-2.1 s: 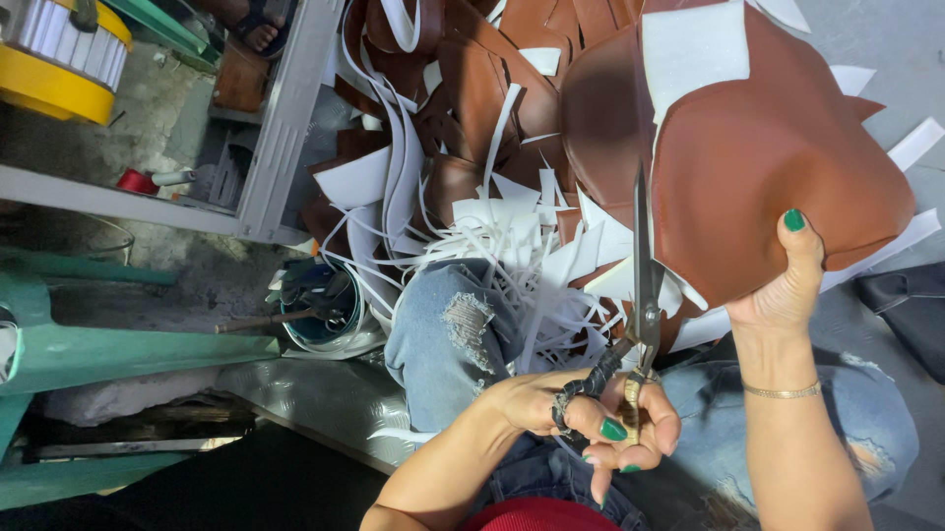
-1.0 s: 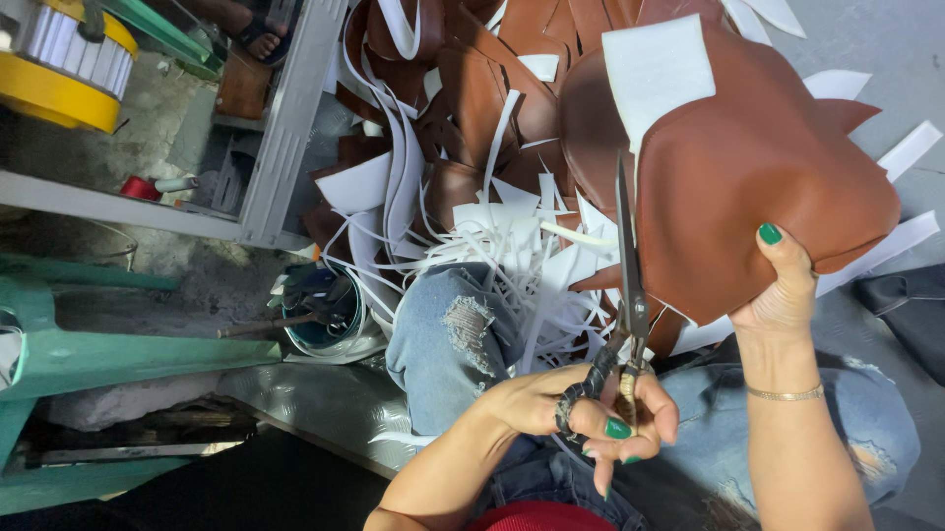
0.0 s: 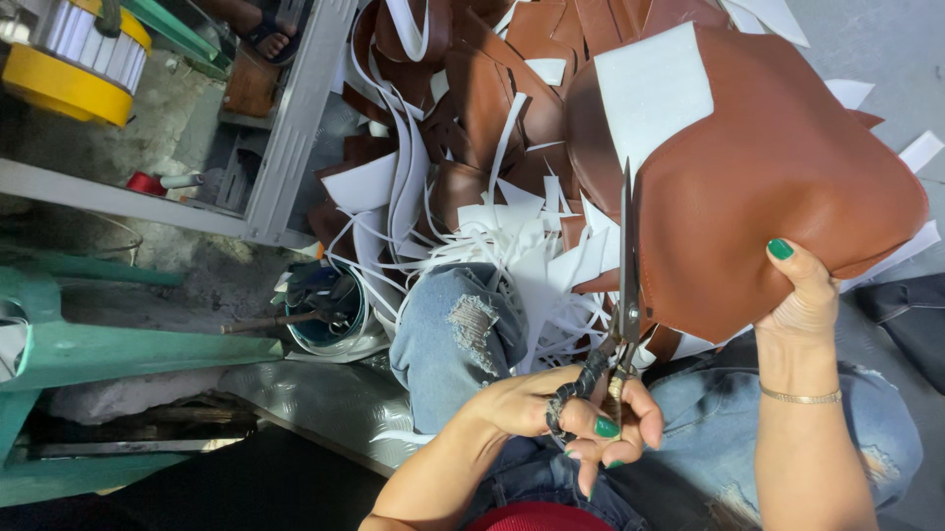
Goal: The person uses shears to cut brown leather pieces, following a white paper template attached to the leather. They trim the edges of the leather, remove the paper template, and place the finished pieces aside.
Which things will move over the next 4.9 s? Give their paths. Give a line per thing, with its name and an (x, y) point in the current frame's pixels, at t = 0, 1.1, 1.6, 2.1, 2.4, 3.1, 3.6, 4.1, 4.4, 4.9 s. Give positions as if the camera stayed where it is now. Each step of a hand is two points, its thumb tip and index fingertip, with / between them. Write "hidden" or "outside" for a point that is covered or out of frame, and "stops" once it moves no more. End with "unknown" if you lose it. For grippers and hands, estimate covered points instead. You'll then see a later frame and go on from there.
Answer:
large metal shears: (626, 317) (612, 339) (602, 359) (584, 365) (580, 337) (552, 312) (553, 316) (562, 320) stops
wide brown leather panel: (765, 180) (765, 200) (750, 220) (750, 220) (730, 203) (725, 195) (723, 251) (699, 281) stops
left hand: (574, 422)/(642, 440) (571, 448)/(605, 463) (538, 471)/(573, 487) (540, 473)/(568, 469) (534, 435)/(548, 430) (506, 394)/(517, 365) (492, 386)/(478, 334) (507, 380)/(497, 347) (503, 380)/(490, 351) (493, 370)/(480, 354)
right hand: (775, 244)/(787, 182) (780, 268)/(802, 196) (776, 290)/(798, 195) (763, 292)/(795, 196) (746, 292)/(776, 201) (903, 228)/(845, 182) (730, 260)/(732, 222) (716, 265)/(712, 207) stops

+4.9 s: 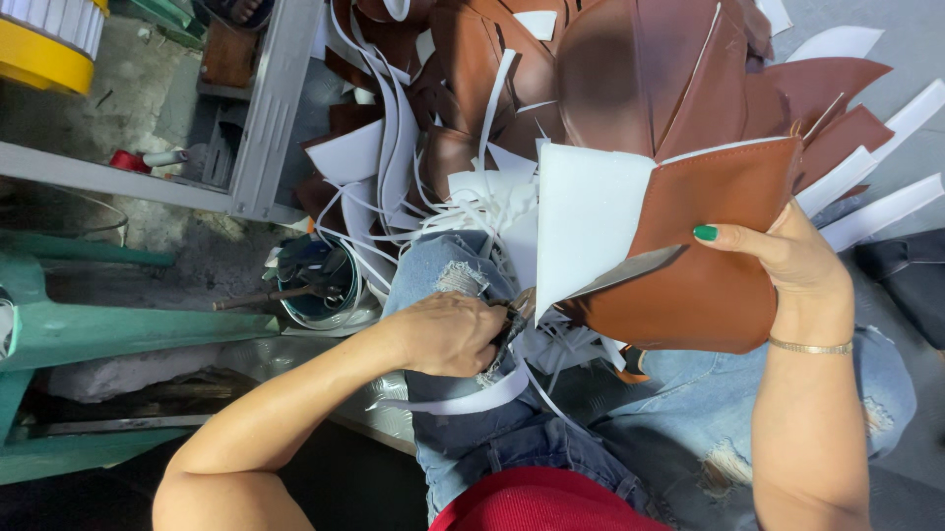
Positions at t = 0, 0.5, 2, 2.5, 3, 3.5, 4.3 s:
large metal shears: (558, 299) (561, 275) (591, 276) (597, 288) (592, 288) (554, 259) (477, 160)
wide brown leather panel: (698, 248) (673, 257) (662, 254) (656, 260) (645, 265) (656, 261) (730, 144)
left hand: (488, 350)/(474, 334) (520, 349)/(506, 319) (569, 356)/(575, 349) (570, 380)/(568, 385) (546, 400)/(579, 403) (559, 349)/(571, 344) (517, 195)/(530, 199)
right hand: (707, 235)/(705, 177) (694, 231)/(694, 189) (661, 242)/(660, 190) (662, 248)/(664, 187) (653, 262)/(644, 225) (670, 251)/(662, 205) (835, 132)/(821, 97)

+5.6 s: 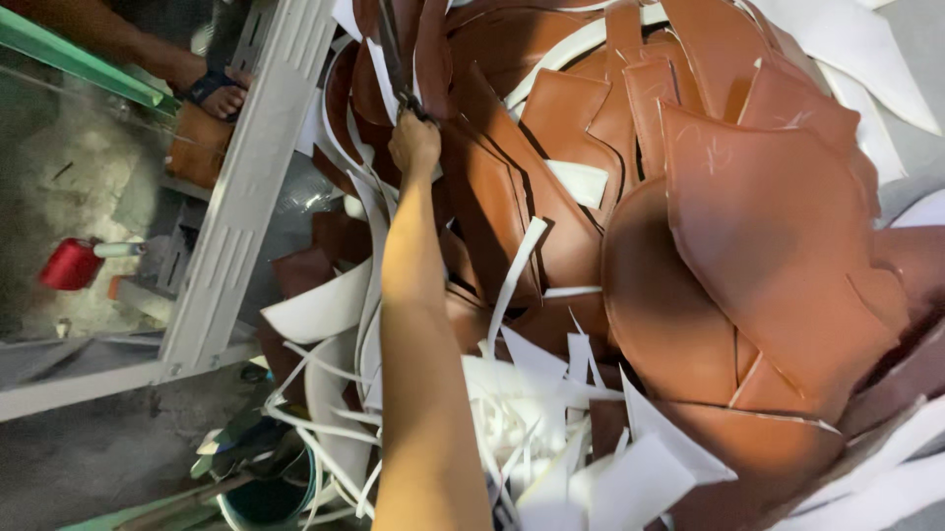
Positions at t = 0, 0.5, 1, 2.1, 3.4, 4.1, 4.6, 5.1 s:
large metal shears: (399, 71) (649, 122) outside outside outside outside outside outside
long brown leather strip with white backing: (428, 52) (687, 191) outside outside outside outside outside outside
left hand: (424, 121)/(415, 117) (694, 164)/(677, 195) outside outside outside outside outside outside
right hand: (793, 494)/(791, 437) (755, 446)/(826, 362) outside outside outside outside outside outside

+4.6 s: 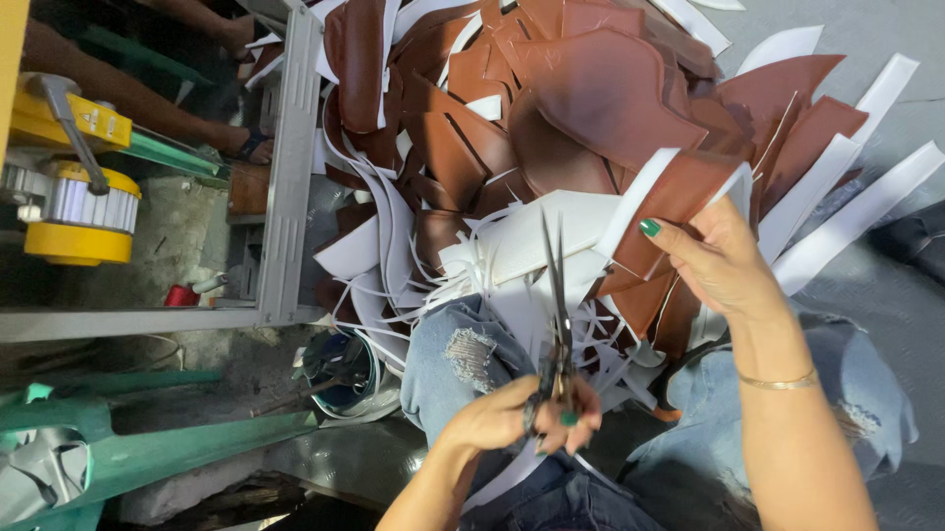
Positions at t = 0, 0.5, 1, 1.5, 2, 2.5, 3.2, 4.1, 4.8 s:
large metal shears: (561, 332) (592, 376) (591, 375) (593, 376) (595, 376) (597, 360) (597, 411) (612, 377) (606, 344)
long brown leather strip with white backing: (676, 199) (650, 232) (634, 241) (640, 238) (643, 233) (637, 244) (646, 272) (651, 247) (639, 254)
left hand: (560, 425)/(591, 420) (560, 487)/(596, 488) (575, 480)/(602, 481) (574, 487)/(595, 487) (582, 479)/(599, 487) (579, 460)/(601, 472) (588, 484)/(598, 489) (608, 472)/(613, 487) (600, 437)/(616, 450)
right hand: (655, 231)/(661, 176) (634, 274)/(624, 208) (621, 283)/(611, 224) (657, 202)/(638, 182) (648, 207)/(639, 179) (633, 230)/(633, 184) (672, 197)/(643, 192) (688, 200)/(689, 186) (666, 215)/(660, 206)

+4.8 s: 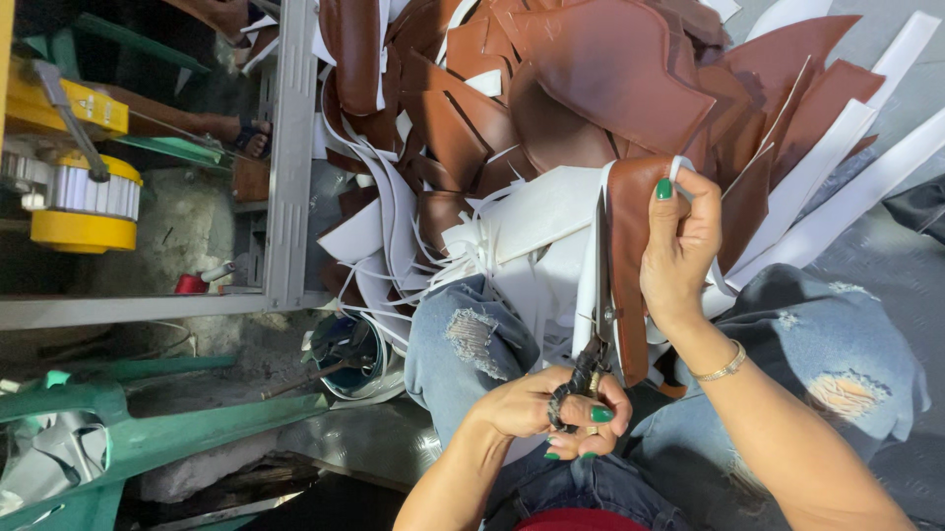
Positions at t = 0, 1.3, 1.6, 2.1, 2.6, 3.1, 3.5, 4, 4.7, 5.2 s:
large metal shears: (602, 322) (610, 344) (608, 345) (599, 325) (594, 310) (597, 352) (604, 355) (609, 349) (607, 333) (605, 321)
long brown leather strip with white backing: (635, 229) (642, 208) (637, 205) (625, 211) (620, 217) (659, 223) (659, 216) (653, 222) (649, 238) (644, 239)
left hand: (597, 414)/(614, 427) (596, 450)/(611, 457) (596, 444)/(615, 450) (585, 427)/(607, 434) (581, 413)/(606, 420) (580, 453)/(602, 455) (579, 459)/(608, 458) (574, 451)/(613, 456) (581, 439)/(612, 451) (591, 433)/(618, 446)
right hand: (662, 188)/(656, 179) (657, 168)/(641, 178) (653, 176)/(645, 201) (632, 189)/(627, 207) (622, 205)/(615, 183) (682, 158)/(661, 152) (652, 168)/(677, 128) (651, 173)/(675, 136) (647, 187)/(663, 150) (641, 202)/(644, 166)

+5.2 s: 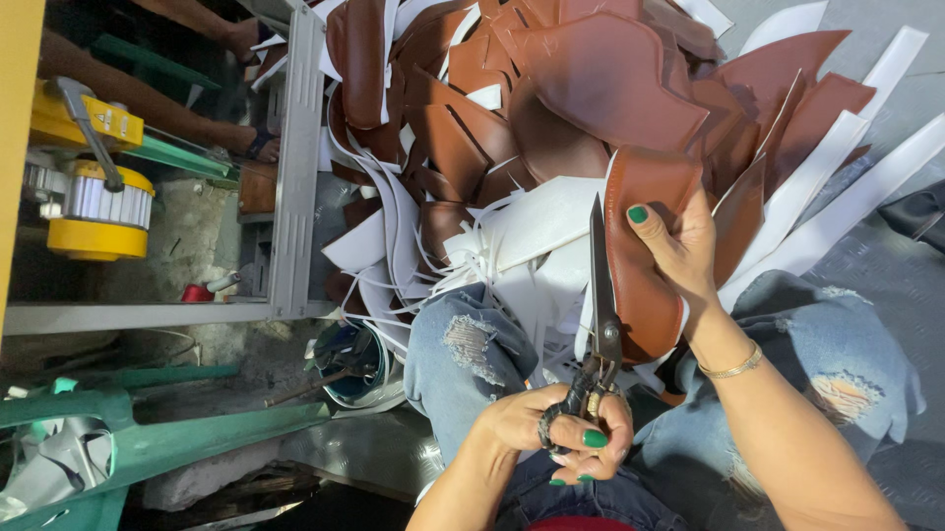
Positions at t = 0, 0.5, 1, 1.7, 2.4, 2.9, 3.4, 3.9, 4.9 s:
large metal shears: (605, 327) (606, 361) (617, 354) (602, 339) (592, 323) (512, 266) (552, 304) (582, 329) (610, 321)
long brown leather strip with white backing: (644, 248) (659, 224) (659, 237) (640, 240) (628, 233) (631, 216) (677, 205) (664, 204) (669, 193)
left hand: (591, 437)/(618, 451) (587, 460)/(612, 457) (604, 454)/(625, 460) (595, 438)/(609, 450) (585, 418)/(600, 427) (580, 316)/(576, 295) (571, 359)/(575, 344) (574, 397)/(561, 381) (601, 401)/(618, 390)
right hand: (640, 212)/(644, 178) (689, 161)/(688, 140) (692, 164)/(684, 141) (652, 188)/(649, 162) (639, 204)/(625, 189) (644, 231)/(618, 195) (691, 176)/(671, 155) (682, 171)/(669, 151) (676, 183)/(670, 165)

